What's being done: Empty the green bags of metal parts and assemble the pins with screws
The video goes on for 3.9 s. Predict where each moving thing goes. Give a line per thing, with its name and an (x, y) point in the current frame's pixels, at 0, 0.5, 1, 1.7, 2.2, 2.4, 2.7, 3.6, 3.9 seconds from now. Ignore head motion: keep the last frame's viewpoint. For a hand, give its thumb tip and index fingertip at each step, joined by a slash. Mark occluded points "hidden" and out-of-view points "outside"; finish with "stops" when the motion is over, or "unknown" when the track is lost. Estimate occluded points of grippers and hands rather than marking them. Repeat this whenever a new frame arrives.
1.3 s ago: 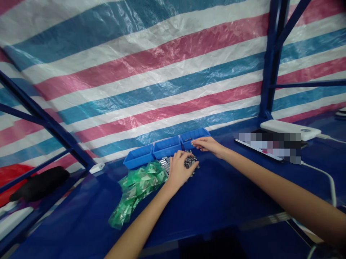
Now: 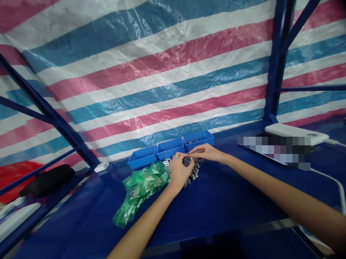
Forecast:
small metal pin with screw: (189, 155) (188, 154) (189, 152) (188, 152) (188, 150) (188, 150) (194, 145) (202, 140) (200, 140)
left hand: (192, 160)/(191, 159) (190, 158)/(188, 157) (188, 154)/(188, 153) (187, 153)/(191, 154) (187, 153)/(188, 152) (188, 153)/(188, 153) (196, 161)/(192, 155) (200, 170)/(200, 169) (201, 170)/(202, 169)
right hand: (191, 156)/(188, 156) (188, 156)/(185, 151) (189, 154)/(186, 150) (189, 156)/(184, 150) (189, 152)/(186, 151) (189, 151)/(187, 152) (194, 145)/(193, 147) (202, 140)/(202, 141) (201, 141)/(201, 141)

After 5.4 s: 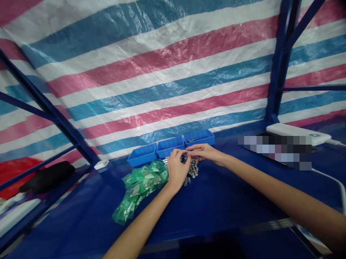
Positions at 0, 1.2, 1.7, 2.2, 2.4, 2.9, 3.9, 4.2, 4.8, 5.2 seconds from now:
small metal pin with screw: (188, 152) (197, 142) (202, 139) (203, 138) (202, 138) (203, 139) hidden hidden hidden hidden
left hand: (189, 155)/(189, 154) (188, 155)/(184, 150) (200, 177)/(200, 171) (198, 171)/(203, 169) (201, 173)/(204, 167) (194, 177)/(196, 174) (204, 172)/(204, 169) (203, 172)/(202, 169) (200, 170)/(199, 168) (194, 160)/(196, 157)
right hand: (189, 154)/(185, 150) (198, 140)/(196, 142) (202, 139)/(202, 140) (202, 138)/(203, 141) (201, 138)/(203, 141) (202, 141)/(203, 139) (196, 151)/(195, 150) (203, 162)/(202, 162) (203, 172)/(201, 168) (201, 167)/(199, 162)

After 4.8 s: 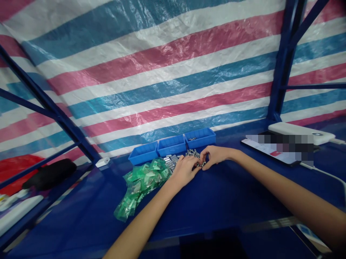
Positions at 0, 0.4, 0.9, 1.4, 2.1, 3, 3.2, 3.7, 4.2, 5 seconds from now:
small metal pin with screw: (202, 165) (200, 162) (192, 152) (192, 152) (190, 150) (201, 142) (205, 137) hidden hidden hidden
small metal pin with screw: hidden hidden hidden hidden hidden (209, 160) (209, 160) (207, 159) (206, 157) (203, 153)
left hand: (202, 168)/(200, 167) (195, 158)/(197, 156) (192, 152)/(190, 149) (191, 151)/(188, 149) (190, 149)/(187, 147) (189, 149)/(188, 147) stops
right hand: (205, 171)/(202, 166) (202, 165)/(200, 160) (195, 156)/(193, 153) (193, 155)/(192, 153) (190, 154)/(190, 154) (201, 140)/(202, 142) (205, 137)/(205, 138) (207, 161)/(208, 159) (207, 159)/(204, 157) (205, 155)/(202, 153)

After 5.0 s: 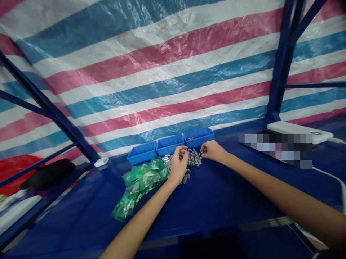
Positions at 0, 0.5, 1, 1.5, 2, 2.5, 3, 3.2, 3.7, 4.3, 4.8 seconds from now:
small metal pin with screw: (202, 153) (192, 151) (187, 149) (186, 147) (185, 149) (194, 143) (200, 140) (202, 138) hidden hidden hidden
left hand: (187, 151)/(188, 148) (188, 152)/(188, 149) (187, 149)/(188, 157) (185, 147)/(189, 154) (183, 148)/(186, 152) (192, 153)/(194, 154) (200, 168)/(201, 164) (200, 167)/(201, 163) (200, 165)/(202, 161) (204, 170)/(206, 167) (197, 167)/(200, 165)
right hand: (204, 155)/(201, 153) (194, 153)/(192, 151) (189, 153)/(185, 146) (188, 149)/(183, 146) (188, 153)/(184, 150) (195, 145)/(194, 144) (202, 142)/(201, 141) (202, 139)/(201, 139) (202, 136)/(200, 135) (199, 141)/(197, 141) (197, 152)/(196, 153)

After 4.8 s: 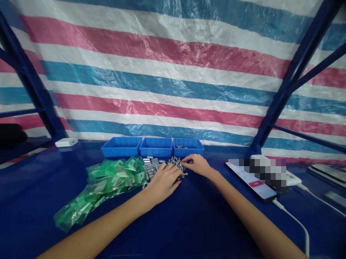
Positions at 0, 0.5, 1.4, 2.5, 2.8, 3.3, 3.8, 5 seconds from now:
small metal pin with screw: hidden (181, 165) (174, 160) (170, 162) (169, 160) (179, 155) (191, 151) hidden
left hand: (180, 181)/(184, 179) (176, 169)/(176, 171) (174, 160)/(177, 162) (171, 161)/(169, 170) (169, 160)/(169, 169) (174, 166)/(174, 169) (176, 176)/(176, 178) (175, 175)/(176, 177)
right hand: (183, 164)/(181, 164) (184, 167)/(179, 162) (176, 162)/(170, 156) (172, 168)/(168, 159) (172, 165)/(168, 159) (180, 156)/(179, 155) (190, 150)/(190, 150) (179, 175)/(175, 171)

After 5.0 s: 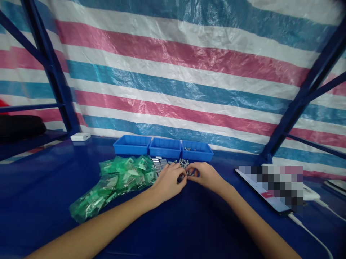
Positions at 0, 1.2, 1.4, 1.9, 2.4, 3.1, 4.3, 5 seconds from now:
small metal pin with screw: (187, 175) (185, 163) (186, 162) (184, 160) (204, 153) hidden hidden hidden
small metal pin with screw: hidden hidden hidden hidden hidden (194, 168) (187, 163) (184, 163)
left hand: (185, 177)/(186, 179) (185, 169)/(184, 169) (184, 166)/(184, 165) (185, 167)/(184, 165) (183, 169)/(184, 164) (182, 169)/(184, 166) (188, 171)/(183, 171) (183, 166)/(183, 165)
right hand: (188, 177)/(185, 173) (186, 165)/(184, 159) (187, 163)/(185, 158) (187, 161)/(183, 160) (203, 152)/(203, 152) (196, 170)/(193, 167) (188, 160)/(193, 152) (186, 162)/(189, 152)

